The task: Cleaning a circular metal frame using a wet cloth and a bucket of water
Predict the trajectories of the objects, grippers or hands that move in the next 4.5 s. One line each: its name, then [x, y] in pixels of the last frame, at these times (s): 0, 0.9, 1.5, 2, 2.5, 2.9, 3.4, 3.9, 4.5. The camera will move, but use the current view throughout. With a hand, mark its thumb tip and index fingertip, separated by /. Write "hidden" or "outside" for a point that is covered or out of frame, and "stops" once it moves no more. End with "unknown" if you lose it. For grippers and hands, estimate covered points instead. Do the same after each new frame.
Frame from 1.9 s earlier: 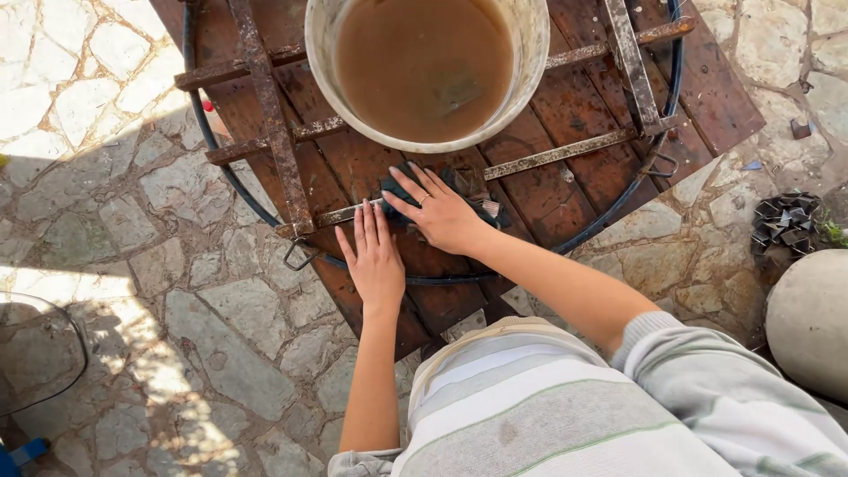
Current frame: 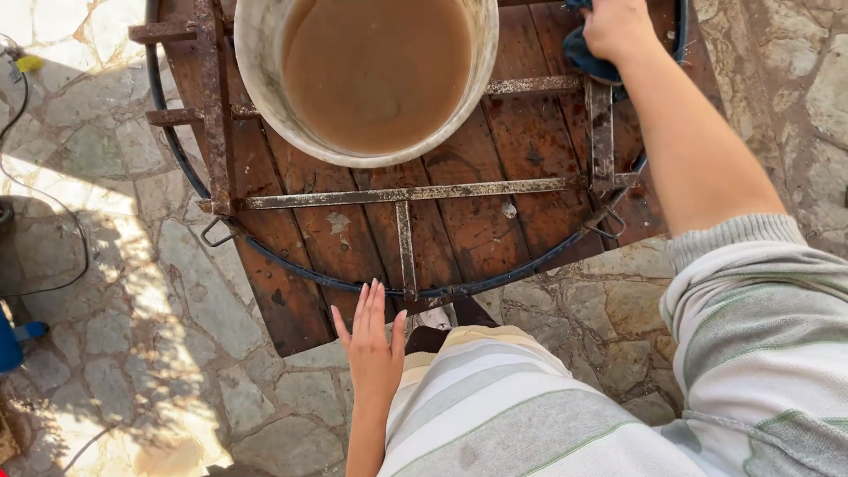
dark teal cloth: hidden [653, 149] outside outside [577, 89] [571, 177] [590, 250] [267, 384] [143, 421]
left hand: [405, 316]/[384, 287] [433, 350]/[413, 319] [460, 273]/[429, 250] [458, 281]/[435, 256] [402, 379]/[381, 352] [363, 443]/[340, 417] outside/[299, 458] [259, 398]/[264, 361] [98, 435]/[132, 396]

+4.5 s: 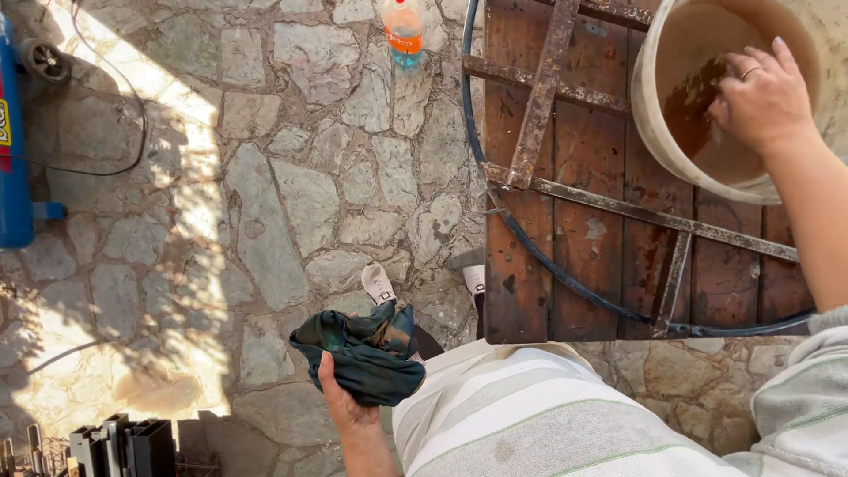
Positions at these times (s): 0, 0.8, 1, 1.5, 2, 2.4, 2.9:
dark teal cloth: [360, 352] [198, 196] [204, 107] outside outside outside outside
dark sandpaper piece: hidden hidden hidden hidden [754, 68] [721, 77] [708, 45]
left hand: [324, 355]/[340, 321] [151, 169]/[194, 170] [161, 65]/[207, 80] outside outside outside outside
right hand: [717, 99]/[724, 85] [673, 123]/[694, 107] [678, 115]/[705, 105] [673, 59]/[718, 48] [773, 73]/[782, 80] [736, 86]/[741, 89] [719, 63]/[725, 60]

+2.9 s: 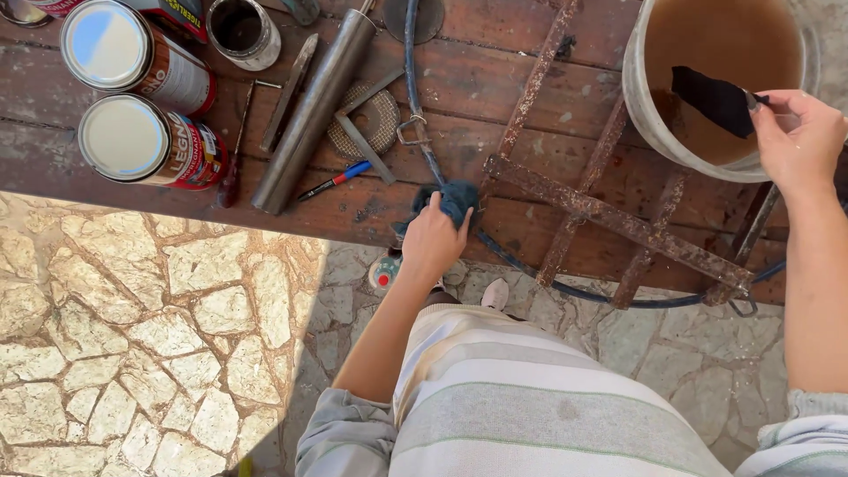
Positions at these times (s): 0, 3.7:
dark teal cloth: [444, 208] [301, 123]
left hand: [471, 210]/[449, 218] [274, 99]/[255, 81]
right hand: [760, 104]/[757, 97] [746, 216]/[737, 199]

